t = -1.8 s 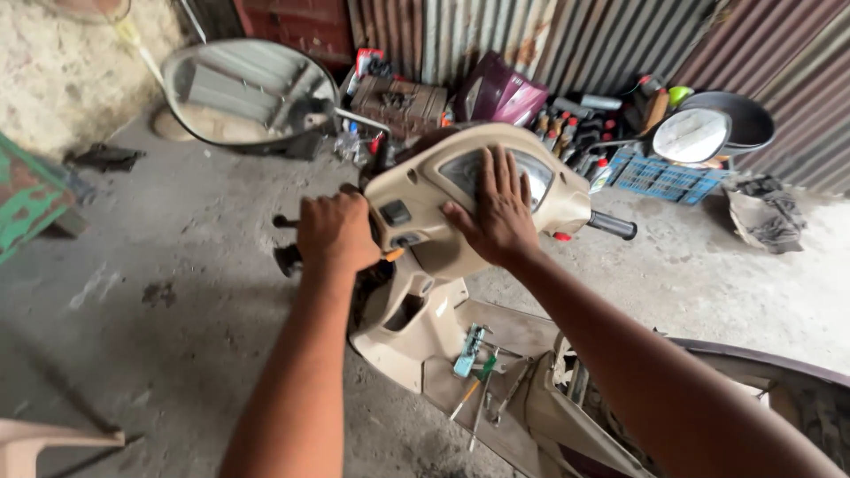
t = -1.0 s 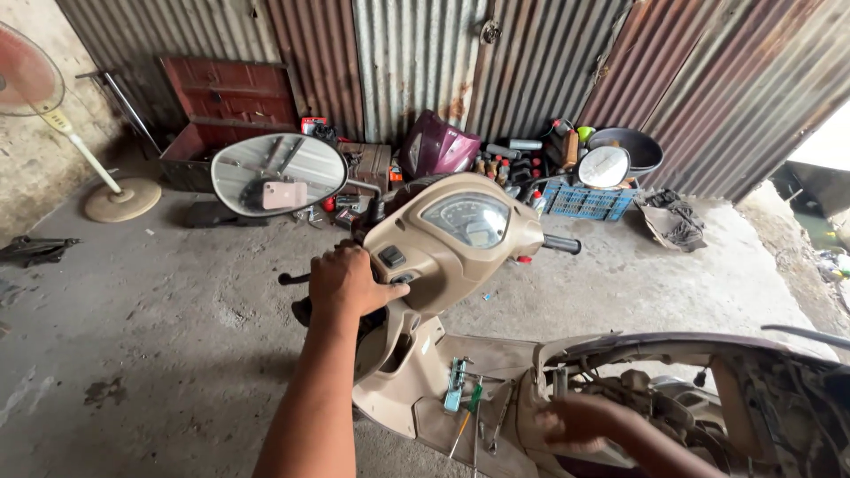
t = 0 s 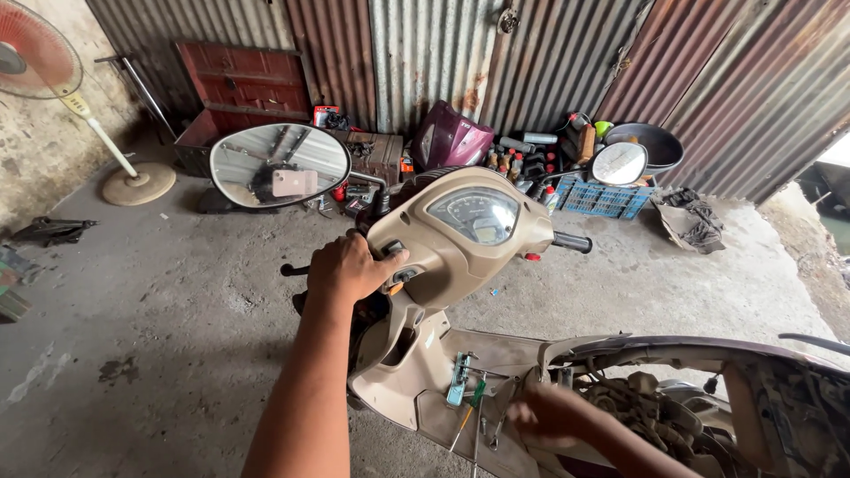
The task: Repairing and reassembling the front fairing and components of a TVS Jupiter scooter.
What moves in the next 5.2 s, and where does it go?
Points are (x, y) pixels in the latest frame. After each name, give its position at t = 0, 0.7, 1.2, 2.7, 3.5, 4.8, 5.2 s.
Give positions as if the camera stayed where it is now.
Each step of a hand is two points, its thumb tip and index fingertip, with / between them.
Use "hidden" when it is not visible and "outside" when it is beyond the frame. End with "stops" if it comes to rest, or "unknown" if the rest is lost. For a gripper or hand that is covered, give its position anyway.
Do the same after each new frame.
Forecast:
beige and maroon scooter handlebar with speedometer: (458, 231) (446, 223) (449, 228) (446, 221) (465, 235) (468, 246) (464, 238)
oval black rear-view mirror: (280, 165) (249, 158) (247, 161) (252, 173) (261, 183) stops
left hand: (407, 259)/(363, 253) (396, 251)/(356, 248) (398, 251)/(352, 252) (395, 250)/(350, 254) (392, 260)/(359, 253) (417, 256)/(362, 266) (397, 250)/(348, 264)
right hand: (515, 419)/(517, 417) (280, 209)/(256, 105) (291, 214)/(258, 108) (304, 212)/(249, 114) (335, 241)/(278, 193) (575, 268)/(548, 234) (575, 255)/(546, 232)

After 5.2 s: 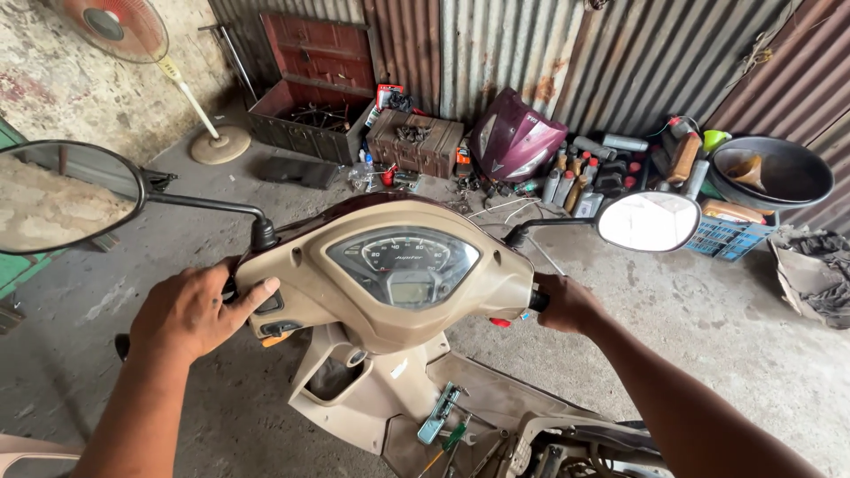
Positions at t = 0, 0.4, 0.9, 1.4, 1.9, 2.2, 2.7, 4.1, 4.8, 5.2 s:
beige and maroon scooter handlebar with speedometer: (390, 276) (389, 276) (386, 284) (381, 283) (385, 288) (386, 290) (386, 289) (365, 307) stops
left hand: (274, 288)/(234, 290) (272, 286)/(236, 294) (270, 294)/(238, 295) (266, 296)/(235, 299) (265, 302)/(236, 306) (267, 301)/(239, 302) (269, 302)/(238, 305) (241, 319)/(196, 341) (262, 348)/(236, 332) (240, 421)/(240, 365)
right hand: (550, 316)/(524, 278) (546, 319)/(521, 266) (535, 327)/(521, 273) (537, 325)/(533, 297) (540, 332)/(540, 324) (533, 333)/(539, 330) (535, 314)/(542, 322) outside outside outside

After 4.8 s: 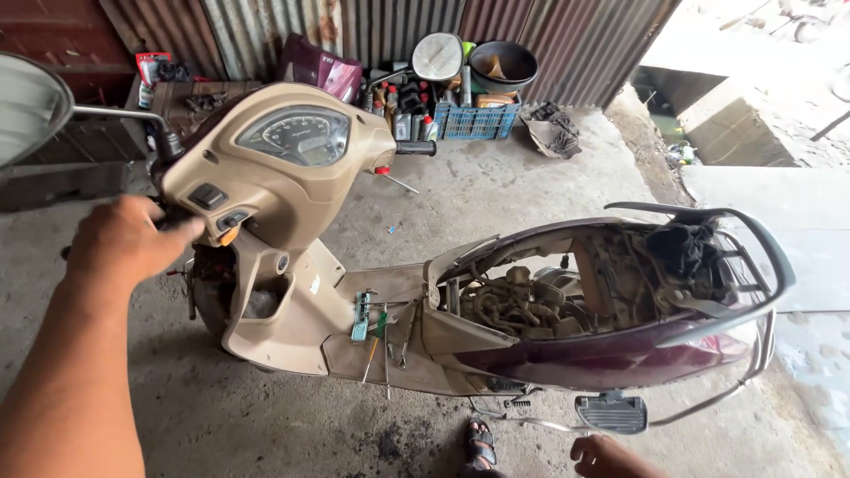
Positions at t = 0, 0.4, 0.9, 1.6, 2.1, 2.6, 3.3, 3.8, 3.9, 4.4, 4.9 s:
beige and maroon scooter handlebar with speedometer: (276, 159) (282, 149) (239, 172) (263, 160) (241, 129) (265, 123) (300, 162) (330, 171) stops
left hand: (204, 225)/(165, 231) (218, 282)/(188, 252) (216, 331)/(190, 309) (227, 308)/(200, 268) (223, 292)/(226, 261) (170, 360)/(157, 368) unknown

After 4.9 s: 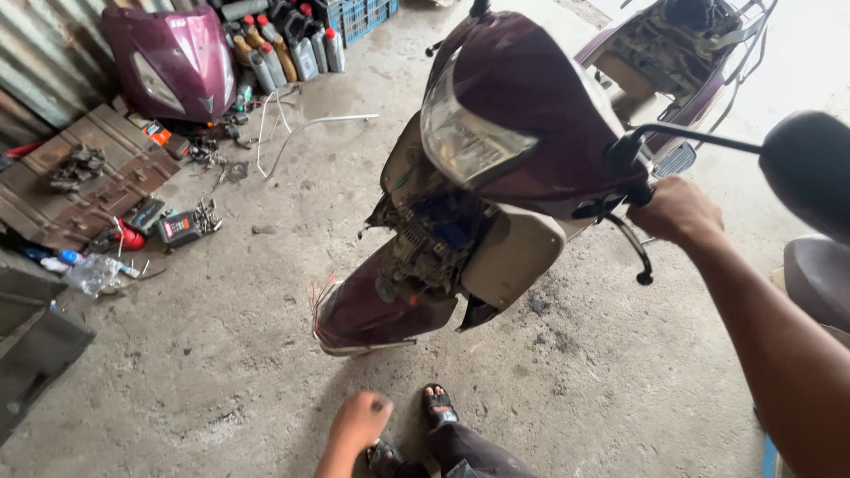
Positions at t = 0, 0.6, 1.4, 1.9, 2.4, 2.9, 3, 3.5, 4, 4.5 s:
beige and maroon scooter handlebar with speedometer: (529, 119) (505, 123) stops
left hand: (390, 405)/(382, 408) (425, 279)/(418, 285) outside outside outside outside outside outside outside outside
right hand: (624, 193)/(654, 223) (643, 213)/(677, 170) (79, 322)/(44, 269) outside outside outside outside outside outside outside

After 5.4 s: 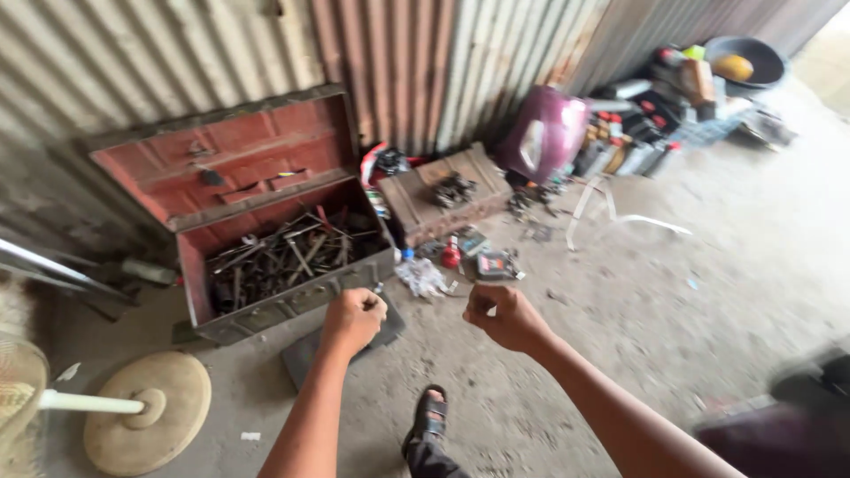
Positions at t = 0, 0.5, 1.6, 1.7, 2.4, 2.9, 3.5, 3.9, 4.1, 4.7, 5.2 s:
left hand: (381, 306)/(381, 310) (533, 394)/(536, 384) outside outside outside outside outside outside outside outside outside
right hand: (468, 313)/(476, 313) (644, 467)/(654, 467) outside outside outside outside outside outside outside outside outside

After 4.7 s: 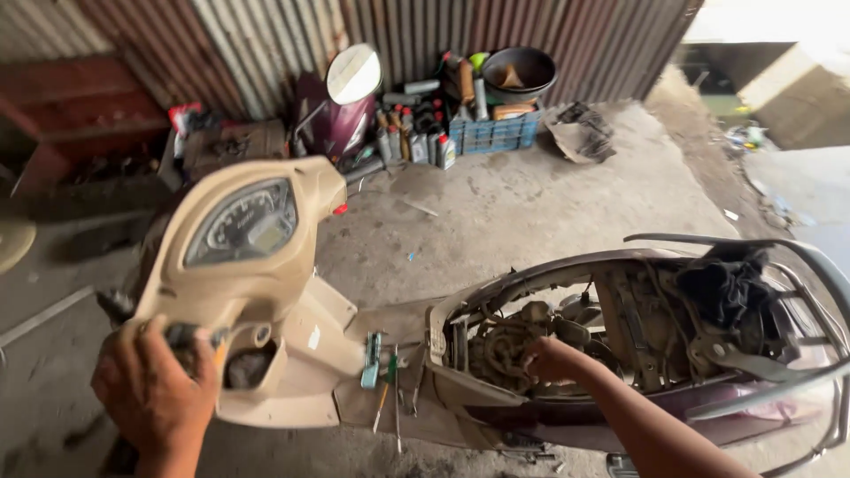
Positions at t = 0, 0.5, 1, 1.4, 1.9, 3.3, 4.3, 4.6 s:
beige and maroon scooter handlebar with speedometer: (236, 246) (243, 220) (254, 212) (262, 213) (255, 197) (263, 208) stops
left hand: (203, 332)/(161, 317) (230, 342)/(166, 356) (223, 354)/(175, 332) (227, 352)/(200, 373) (203, 323)/(170, 331) (192, 322)/(152, 324) (191, 325)/(153, 328) (194, 323)/(140, 311)
right hand: (534, 366)/(522, 366) (537, 341)/(530, 342) (545, 362)/(537, 364) (477, 286)/(469, 287) (371, 154)/(352, 99) (375, 176)/(355, 134) (381, 180)/(362, 135) (383, 180)/(362, 137)

